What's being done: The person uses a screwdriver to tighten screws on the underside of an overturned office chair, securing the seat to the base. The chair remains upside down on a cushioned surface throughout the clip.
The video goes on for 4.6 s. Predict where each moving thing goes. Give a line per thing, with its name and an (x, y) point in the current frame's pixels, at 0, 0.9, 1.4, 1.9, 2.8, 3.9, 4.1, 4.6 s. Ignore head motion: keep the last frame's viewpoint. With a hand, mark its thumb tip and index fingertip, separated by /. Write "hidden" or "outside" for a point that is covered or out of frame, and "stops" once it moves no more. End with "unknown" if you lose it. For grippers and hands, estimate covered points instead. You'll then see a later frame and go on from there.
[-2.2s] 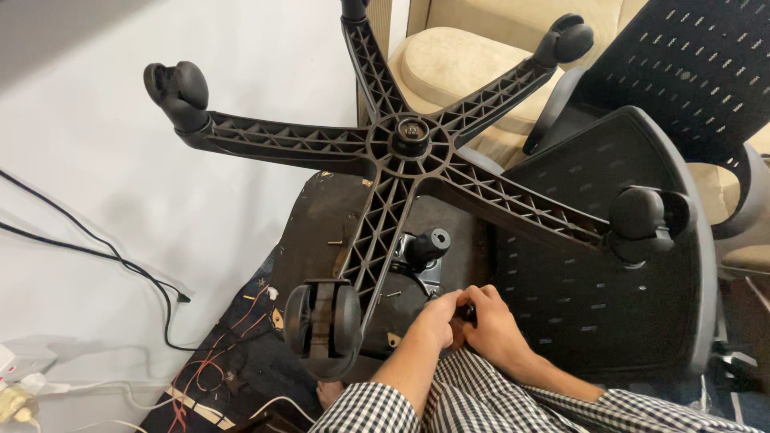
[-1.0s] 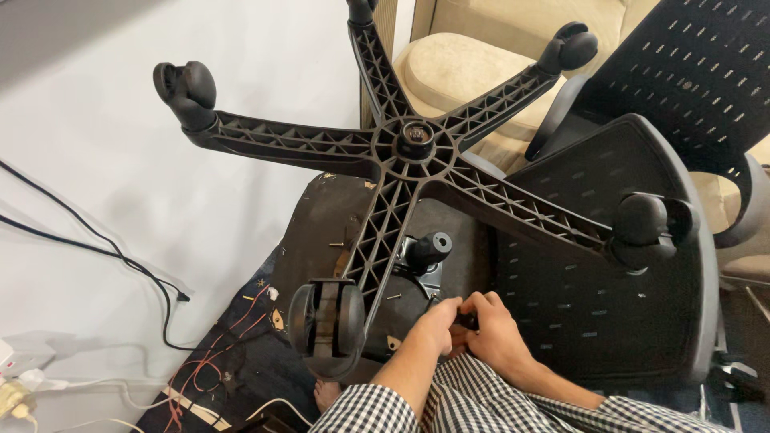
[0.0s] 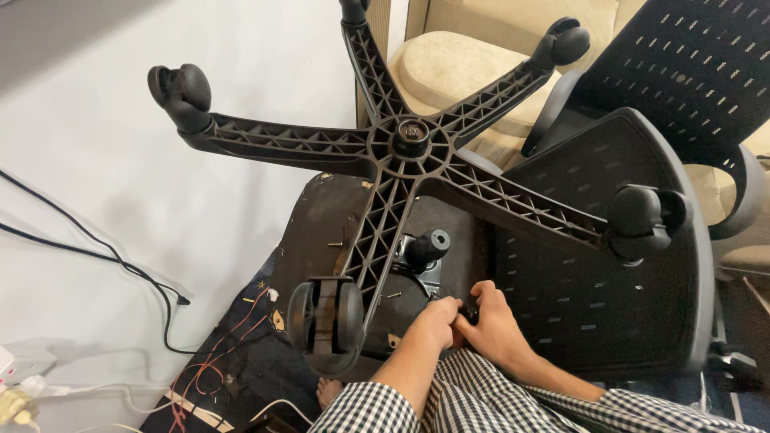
black-handled screwdriver: (467, 310) (467, 312) (467, 313) (463, 310) (465, 316) (457, 294) (459, 300) (461, 307)
left hand: (460, 298)/(467, 304) (453, 299)/(461, 305) (457, 297)/(466, 306) (458, 298)/(465, 306) (452, 306)/(460, 312) (465, 367)/(449, 361) (467, 383)/(454, 370) (435, 389)/(448, 374)
right hand: (462, 319)/(475, 297) (461, 316)/(471, 301) (461, 322)/(466, 305) (462, 324)/(470, 299) (460, 326)/(462, 306) (456, 312)/(459, 288) (458, 315)/(462, 292) (465, 317)/(470, 297)

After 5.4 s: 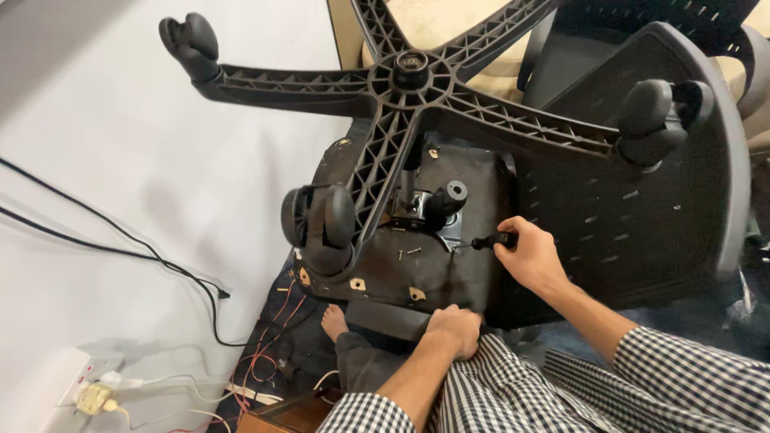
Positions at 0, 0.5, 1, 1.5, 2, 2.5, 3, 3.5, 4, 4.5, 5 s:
black-handled screwdriver: (492, 241) (487, 242) (476, 265) (479, 276) (484, 276) (483, 285) (481, 278) (481, 274) stops
left hand: (466, 341)/(475, 330) (474, 302)/(476, 296) (477, 268)/(489, 273) (472, 269)/(492, 278) (478, 271)/(481, 291) (479, 274)/(488, 287) (473, 260)/(488, 277) (473, 260)/(487, 279) (475, 263)/(484, 280) (474, 259)/(482, 274) (481, 264)/(483, 282)
right hand: (498, 246)/(504, 228) (489, 246)/(494, 228) (471, 269)/(497, 263) (476, 287)/(500, 289) (484, 289)/(499, 270) (476, 301)/(497, 281) (475, 290)/(485, 263) (479, 286)/(493, 269) (481, 280)/(503, 268) (477, 280)/(496, 261) (483, 282)/(485, 257)

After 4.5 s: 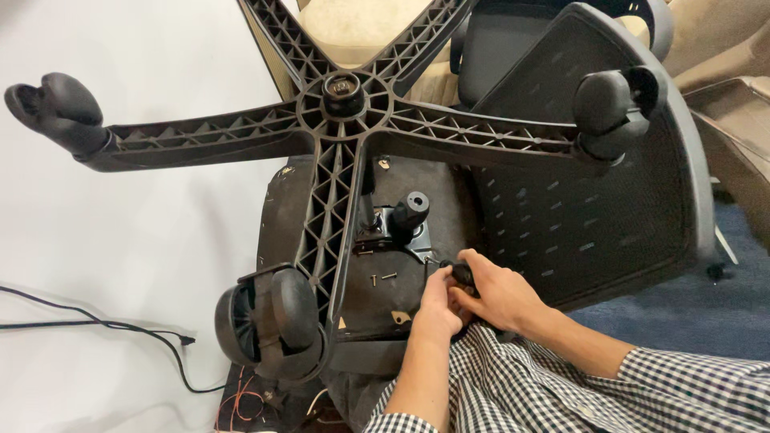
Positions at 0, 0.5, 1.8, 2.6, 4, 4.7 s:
right hand: (454, 288)/(471, 264) (460, 291)/(458, 263) (468, 278)/(462, 266) (457, 301)/(452, 271) (458, 286)/(470, 262) (461, 286)/(465, 260)

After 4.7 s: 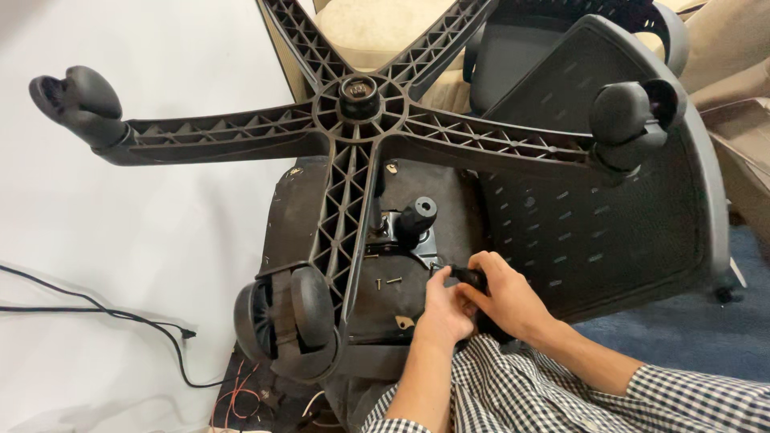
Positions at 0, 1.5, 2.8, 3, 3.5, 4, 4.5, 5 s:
right hand: (465, 290)/(469, 264) (462, 296)/(460, 266) (460, 298)/(460, 269) (461, 296)/(465, 270) (462, 296)/(466, 266) (461, 303)/(458, 270) (466, 304)/(457, 275) (461, 298)/(462, 267)

